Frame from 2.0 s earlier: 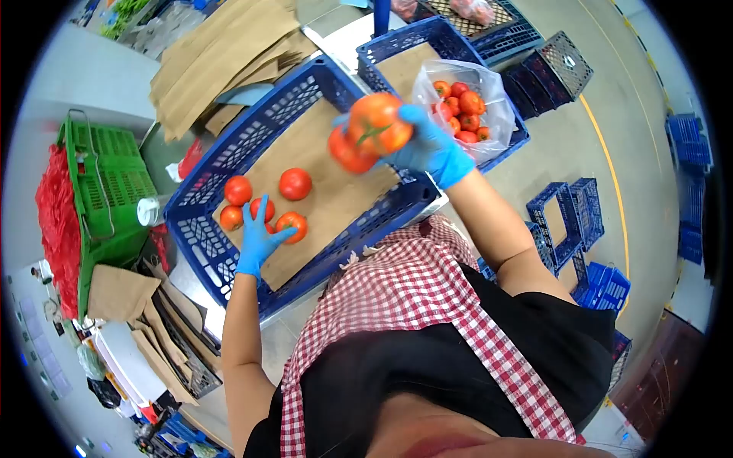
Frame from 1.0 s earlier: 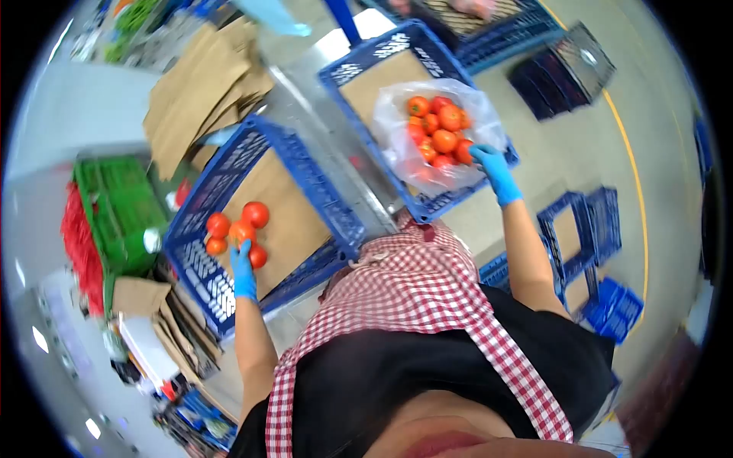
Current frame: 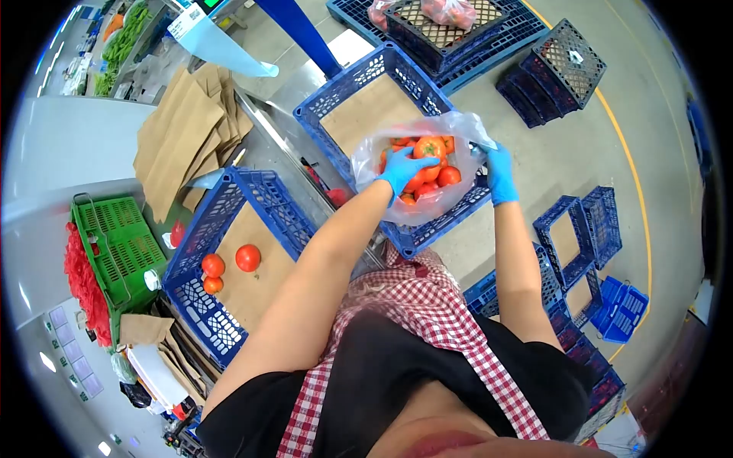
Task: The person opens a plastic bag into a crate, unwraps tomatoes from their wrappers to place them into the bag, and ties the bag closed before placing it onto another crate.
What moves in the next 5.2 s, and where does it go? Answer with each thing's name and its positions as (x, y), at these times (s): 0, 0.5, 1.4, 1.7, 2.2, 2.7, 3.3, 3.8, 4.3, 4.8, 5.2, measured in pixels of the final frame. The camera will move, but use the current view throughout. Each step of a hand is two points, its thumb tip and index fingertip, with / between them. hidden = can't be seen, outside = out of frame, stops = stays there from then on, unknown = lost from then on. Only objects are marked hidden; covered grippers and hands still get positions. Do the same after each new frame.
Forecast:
blue crate with cardboard liner: (243, 261) (243, 261) (243, 261) (243, 261) (243, 261) (243, 261) (243, 261) (243, 261) (278, 198) (457, 98) (544, 183)
pair of red tomatoes: (213, 274) (213, 274) (212, 278) (200, 288) (382, 168) (369, 164) hidden hidden hidden hidden hidden
single red tomato: (247, 258) (247, 258) (239, 268) (262, 243) (426, 175) hidden hidden hidden hidden hidden hidden
clear plastic bag of tomatoes: (420, 168) (410, 173) (413, 172) (413, 172) (407, 180) (399, 178) (402, 176) (460, 64) stops
left hand: (432, 158)/(420, 150) (186, 221)/(185, 213) (195, 273)/(215, 267) (173, 295)/(203, 265) (362, 150)/(394, 157) (388, 178)/(381, 164) (373, 249)/(374, 230) (214, 362)/(212, 380) (254, 310)/(263, 299) (397, 160)/(413, 146) (573, 155)/(572, 157)
right hand: (479, 143)/(476, 140) (462, 171)/(464, 169) (244, 281)/(232, 265) (263, 254)/(248, 219) (420, 182)/(426, 164) (425, 168)/(427, 163) (401, 204)/(395, 197) (296, 253)/(300, 221) (364, 185)/(339, 149) (589, 247)/(596, 212) (586, 302)/(590, 291)

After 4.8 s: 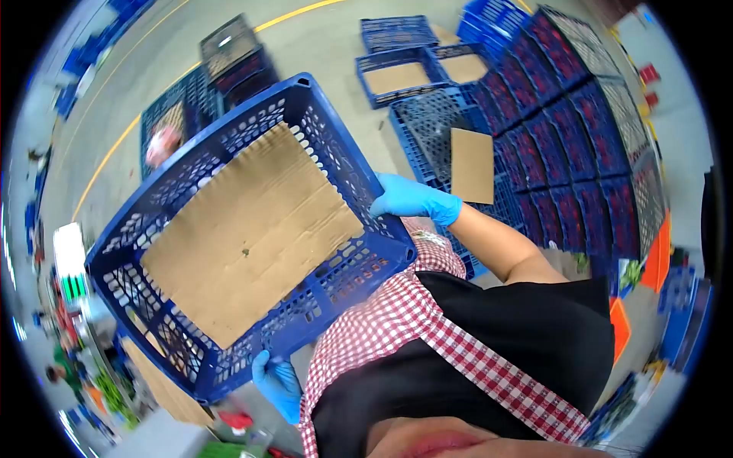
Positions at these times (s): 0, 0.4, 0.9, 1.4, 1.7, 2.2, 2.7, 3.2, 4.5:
blue crate with cardboard liner: (250, 238) (355, 145) (435, 132) stops
black lattice crate lid: hidden (648, 224) (648, 224) (648, 224) (648, 224) (648, 224) (640, 229) (635, 226) (630, 213)
left hand: (264, 354)/(261, 335) (307, 168)/(311, 164) (397, 102)/(398, 111) (356, 145)/(355, 148) (434, 207)/(431, 209) (634, 259)/(630, 252) (630, 246)/(626, 246) (634, 255)/(629, 251) (648, 279)/(636, 279)
right hand: (372, 210)/(351, 179) (453, 173)/(448, 159) (467, 171)/(478, 180) (374, 332)/(369, 329) (454, 365)/(452, 362) (476, 373)/(471, 371) (584, 349)/(579, 350) (675, 209)/(676, 204) (665, 178)/(663, 181)

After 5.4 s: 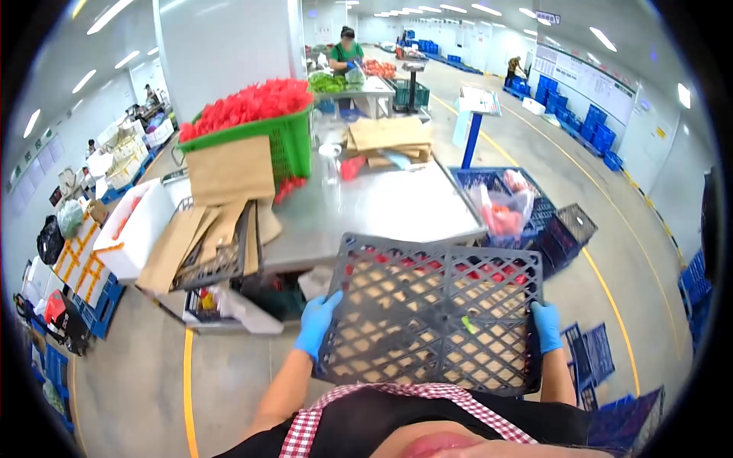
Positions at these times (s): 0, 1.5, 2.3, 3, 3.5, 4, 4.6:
blue crate of wrapped tomatoes: (435, 318) (404, 223) stops
black lattice crate lid: (435, 314) (407, 206) (412, 187) (413, 175) (406, 128) (380, 161) (380, 161)
brown cardboard cover sheet: (433, 323) (406, 225) (405, 225) (405, 225) (405, 225) (407, 224) (406, 144)
left hand: (336, 295)/(339, 300) (332, 250)/(337, 265) (331, 248)/(335, 259) (315, 226)/(316, 223) (343, 149)/(343, 155) (371, 209)/(352, 192) (365, 140)/(355, 128)
right hand: (532, 304)/(533, 310) (483, 227)/(491, 241) (490, 187)/(488, 189) (495, 187)/(491, 190) (481, 145)/(477, 145) (446, 189)/(452, 189) (454, 139)/(459, 130)

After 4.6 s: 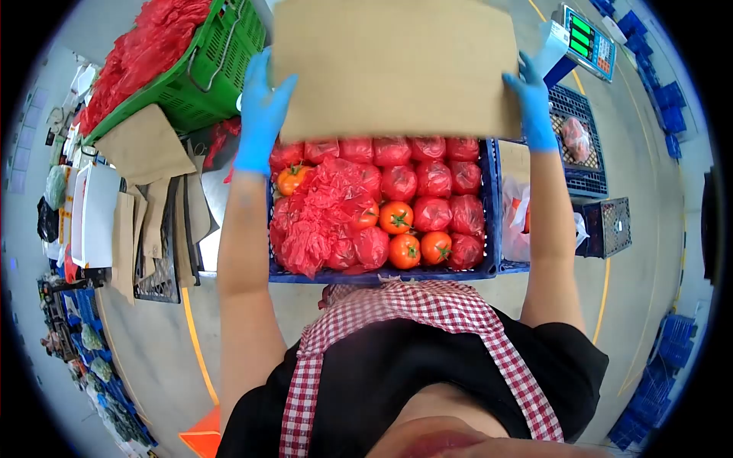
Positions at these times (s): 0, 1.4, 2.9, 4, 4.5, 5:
brown cardboard cover sheet: (395, 69) (412, 49) stops
bunch of red plastic wrappers: (321, 215) (378, 170) (323, 210) (256, 192) (145, 60) (191, 4)
left hand: (292, 76)/(272, 51) (350, 271)/(348, 236) (298, 209)/(296, 193) (280, 186)/(285, 160) (151, 61)/(148, 56) (196, 7)/(192, 3)
right hand: (504, 73)/(519, 54) (397, 141)/(397, 133) (315, 248)/(304, 234) (287, 168)/(280, 161) (306, 128)/(319, 85) (394, 143)/(413, 113)

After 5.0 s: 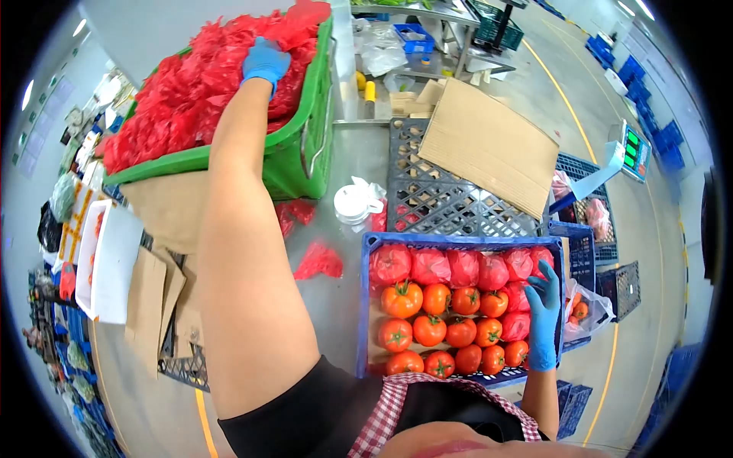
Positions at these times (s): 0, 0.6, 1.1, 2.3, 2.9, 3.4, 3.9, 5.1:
handful of red tomatoes: (464, 345) (464, 345) (464, 345) (477, 348) (591, 305) (587, 303) hidden hidden
pair of red tomatoes: (434, 346) (434, 346) (434, 346) (433, 345) (438, 343) (449, 354) (607, 318) (596, 306)
left hand: (283, 52)/(277, 44) (302, 93)/(298, 81) (388, 214)/(394, 187) (452, 387)/(453, 354) (450, 379)/(449, 353) (461, 350)/(435, 329) (616, 338)/(617, 318) (593, 307)/(591, 291)
right hand: (530, 290)/(545, 263) (541, 301)/(548, 282) (498, 353)/(506, 320) (496, 379)/(494, 354) (593, 304)/(589, 300) (589, 308)/(592, 298) (625, 312)/(613, 296) (585, 305)/(583, 301)

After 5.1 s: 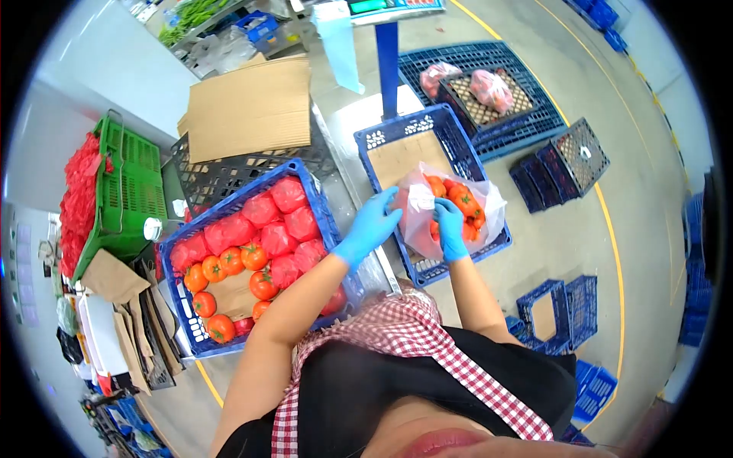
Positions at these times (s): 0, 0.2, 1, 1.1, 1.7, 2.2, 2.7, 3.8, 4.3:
pair of red tomatoes: (263, 295) (265, 296) (270, 296) (270, 294) (241, 287) (437, 225) (448, 207) hidden hidden
single red tomato: (294, 303) (294, 303) (294, 303) (294, 303) (275, 247) (458, 212) (464, 196) hidden hidden
left hand: (399, 212)/(393, 191) (274, 232)/(253, 211) (276, 299)/(247, 270) (273, 296)/(250, 268) (215, 281)/(243, 276) (445, 237)/(439, 215) (430, 206)/(403, 178) (401, 193)/(392, 171) (203, 290)/(197, 280)
right hand: (436, 205)/(433, 201) (436, 203)/(437, 194) (284, 285)/(267, 280) (280, 292)/(262, 289) (274, 239)/(257, 242) (480, 219)/(446, 202) (475, 201)/(457, 195) (478, 212)/(496, 193) (417, 219)/(423, 195)

